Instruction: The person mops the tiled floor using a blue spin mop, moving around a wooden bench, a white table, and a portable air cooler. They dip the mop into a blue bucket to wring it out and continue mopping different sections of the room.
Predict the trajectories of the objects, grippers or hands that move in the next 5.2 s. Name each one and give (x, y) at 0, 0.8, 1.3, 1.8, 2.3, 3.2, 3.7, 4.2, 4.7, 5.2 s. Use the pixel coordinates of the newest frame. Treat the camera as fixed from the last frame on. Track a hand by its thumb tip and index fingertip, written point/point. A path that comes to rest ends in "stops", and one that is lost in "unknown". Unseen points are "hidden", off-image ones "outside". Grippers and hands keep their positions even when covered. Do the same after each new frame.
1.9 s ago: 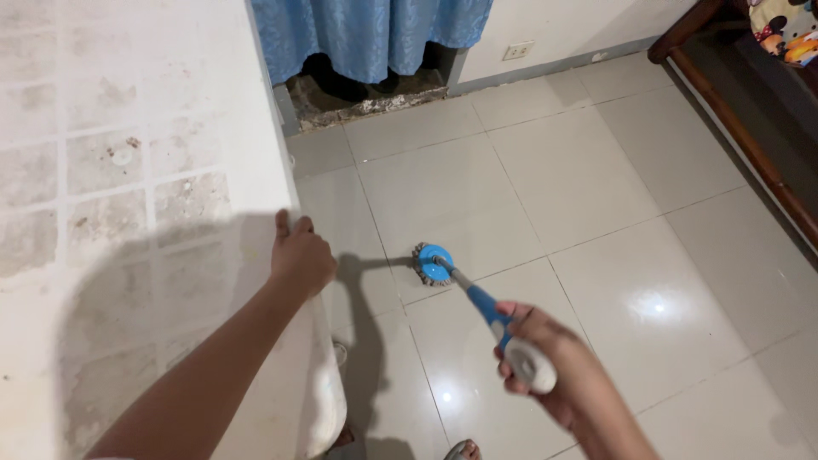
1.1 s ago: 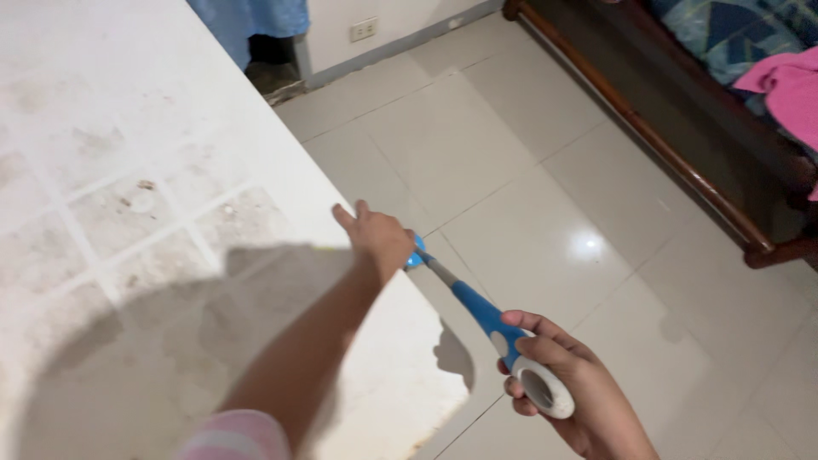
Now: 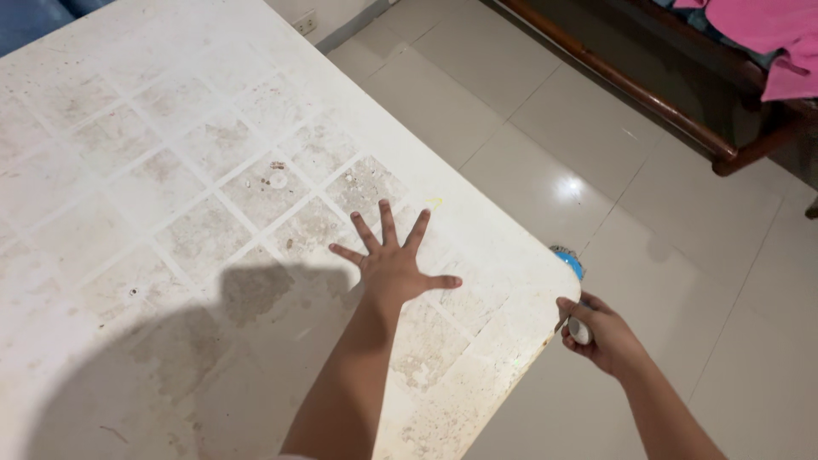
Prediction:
blue spin mop: (573, 287) (572, 247) (574, 225) (580, 238) (569, 227) (576, 200) (583, 191) (579, 196) (580, 207) (542, 213)
white plastic table: (166, 281) (240, 160) (299, 101) (320, 87) (340, 75) (374, 14) outside outside outside outside
left hand: (460, 288)/(424, 212) (490, 169)/(449, 110) (506, 93)/(466, 45) (469, 155)/(461, 98) (451, 172)/(436, 113) (477, 108)/(469, 49) (545, 122)/(525, 84) (550, 106)/(532, 66) (505, 197)/(521, 140) (495, 193)/(523, 164)
right hand: (562, 299)/(567, 296) (562, 206)/(558, 215) (556, 167)/(550, 177) (566, 180)/(562, 188) (554, 210)/(570, 203) (582, 155)/(581, 167) (576, 146)/(573, 159) (578, 164)/(575, 174) (558, 206)/(565, 209) (531, 252)/(534, 254)

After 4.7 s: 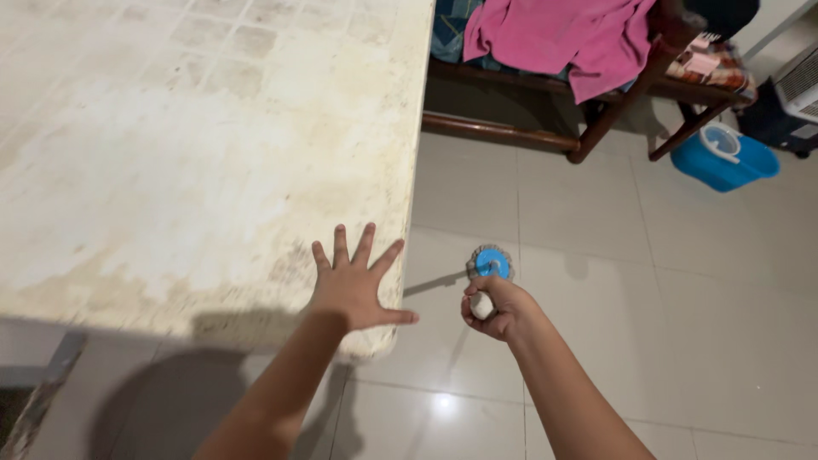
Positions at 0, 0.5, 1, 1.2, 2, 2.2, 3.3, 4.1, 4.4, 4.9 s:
blue spin mop: (487, 279) (457, 318) (451, 302) (455, 314) outside outside outside outside outside outside
white plastic table: (173, 102) (141, 90) (177, 81) stops
left hand: (410, 321)/(394, 245) (398, 317)/(409, 271) (373, 256)/(394, 217) (339, 281)/(365, 242) outside outside outside outside outside outside
right hand: (467, 289)/(474, 286) (470, 373)/(474, 369) (471, 354)/(476, 351) (460, 380)/(467, 375) outside outside outside outside outside outside

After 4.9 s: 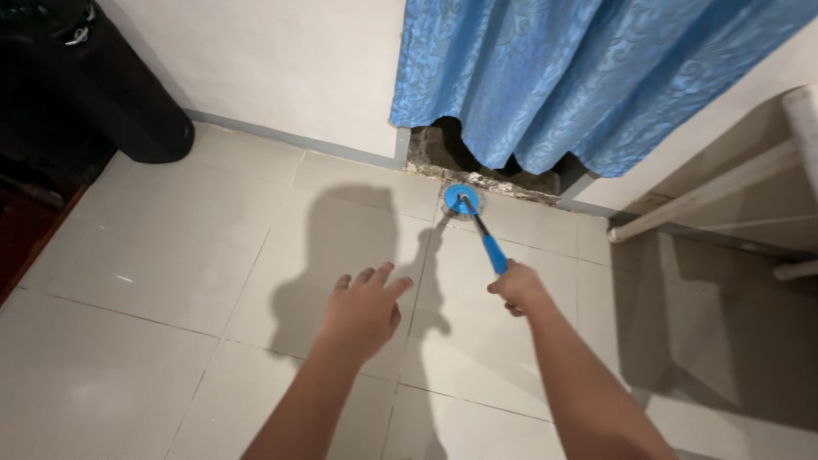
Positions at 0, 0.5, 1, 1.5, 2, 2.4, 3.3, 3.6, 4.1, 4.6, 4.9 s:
blue spin mop: (483, 233) (448, 327) (409, 374) (438, 243) (433, 247) (411, 333) (394, 265) (403, 214) (343, 303) (374, 198) (396, 260)
left hand: (390, 309)/(404, 282) (386, 314)/(404, 283) (367, 322)/(393, 295) (368, 284)/(391, 259) (384, 291)/(404, 269) (427, 398)/(443, 375) (347, 339)/(381, 303) (301, 268)/(333, 235) (308, 247)/(339, 241) (266, 223)/(302, 210) (331, 285)/(362, 281)
right hand: (492, 289)/(503, 275) (480, 444)/(489, 381) outside/(463, 430) (446, 302)/(455, 290) (425, 324)/(450, 293) outside/(449, 397) (397, 350)/(411, 328) (402, 274)/(418, 256) (346, 427)/(368, 372) (382, 272)/(394, 243) (401, 358)/(413, 318)

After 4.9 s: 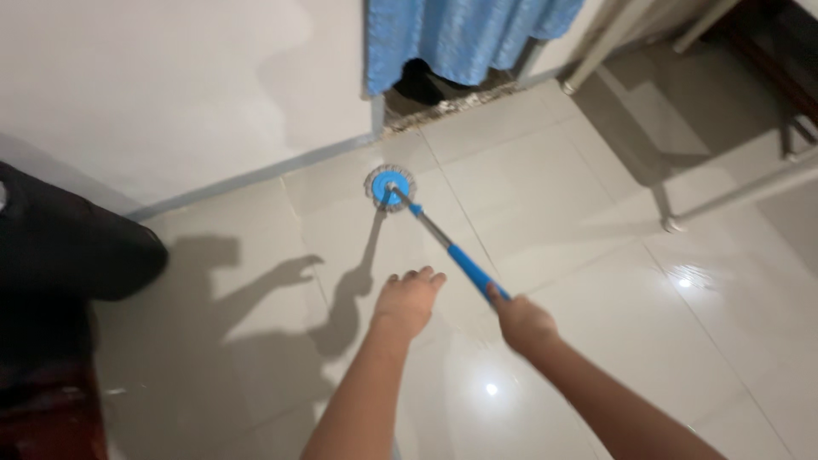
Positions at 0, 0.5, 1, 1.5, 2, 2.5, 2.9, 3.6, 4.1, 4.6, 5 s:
blue spin mop: (446, 243) (549, 337) (459, 271) (359, 194) (450, 309) (457, 337) (327, 244) (355, 265) (333, 223) (111, 297) (77, 323)
left hand: (419, 299)/(439, 279) (600, 396)/(596, 380) (488, 312)/(486, 286) (338, 284)/(347, 239) (482, 366)/(493, 341) (502, 396)/(504, 373) (341, 298)/(350, 277) (392, 326)/(401, 309) (357, 253)/(358, 262) (130, 360)/(136, 345) (114, 344)/(135, 337)
right hand: (510, 318)/(494, 280) (687, 449)/(646, 387) (528, 334)/(518, 308) (397, 234)/(401, 222) (539, 421)/(518, 355) (554, 444)/(532, 393) (351, 318)/(356, 287) (380, 349)/(397, 303) (333, 309)/(350, 267) (85, 427)/(122, 353) (81, 428)/(96, 367)

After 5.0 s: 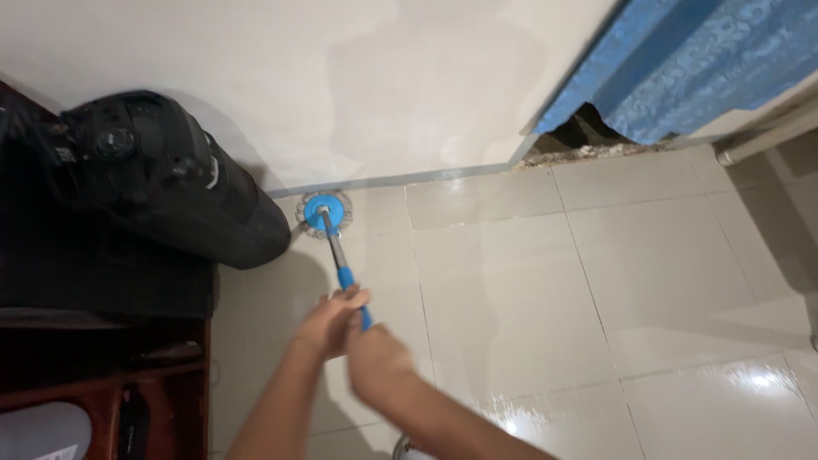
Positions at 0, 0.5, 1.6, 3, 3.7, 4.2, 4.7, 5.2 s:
blue spin mop: (343, 266) (561, 336) (575, 320) outside (537, 261) (616, 344) (659, 446) (541, 370)
left hand: (361, 292)/(355, 287) (583, 413)/(597, 395) (571, 401)/(589, 355) outside (503, 360)/(524, 311) (612, 410)/(643, 386) outside (537, 419)/(558, 383)
right hand: (363, 361)/(367, 310) outside/(622, 404) (621, 421)/(612, 373) outside (542, 348)/(550, 305) outside/(667, 427) outside outside/(584, 438)

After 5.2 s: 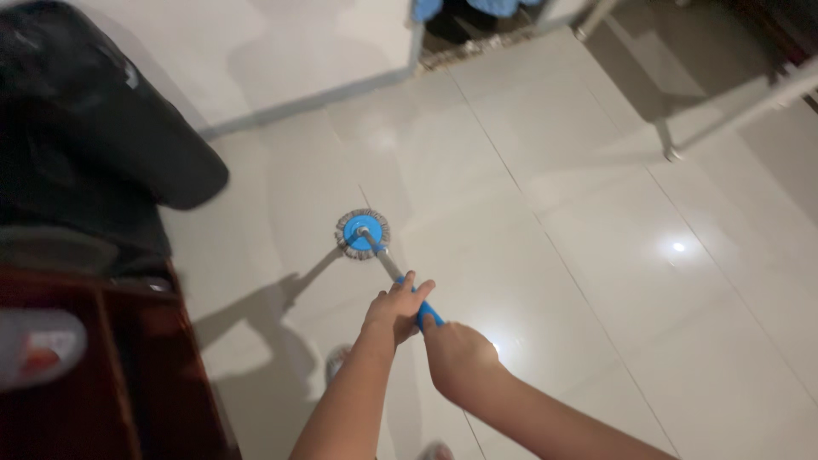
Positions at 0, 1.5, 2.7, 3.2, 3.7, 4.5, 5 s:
blue spin mop: (397, 277) (434, 406) (285, 231) (391, 363) (361, 381) (185, 198) (262, 259)
left hand: (414, 325)/(429, 287) outside/(481, 438) (280, 319)/(292, 274) (442, 430)/(442, 408) (417, 446)/(412, 412) (191, 288)/(194, 236) (272, 334)/(289, 284)
right hand: (452, 364)/(437, 321) outside (342, 303)/(334, 271) outside/(464, 420) outside/(422, 447) (230, 241)/(232, 230) (329, 341)/(311, 303)

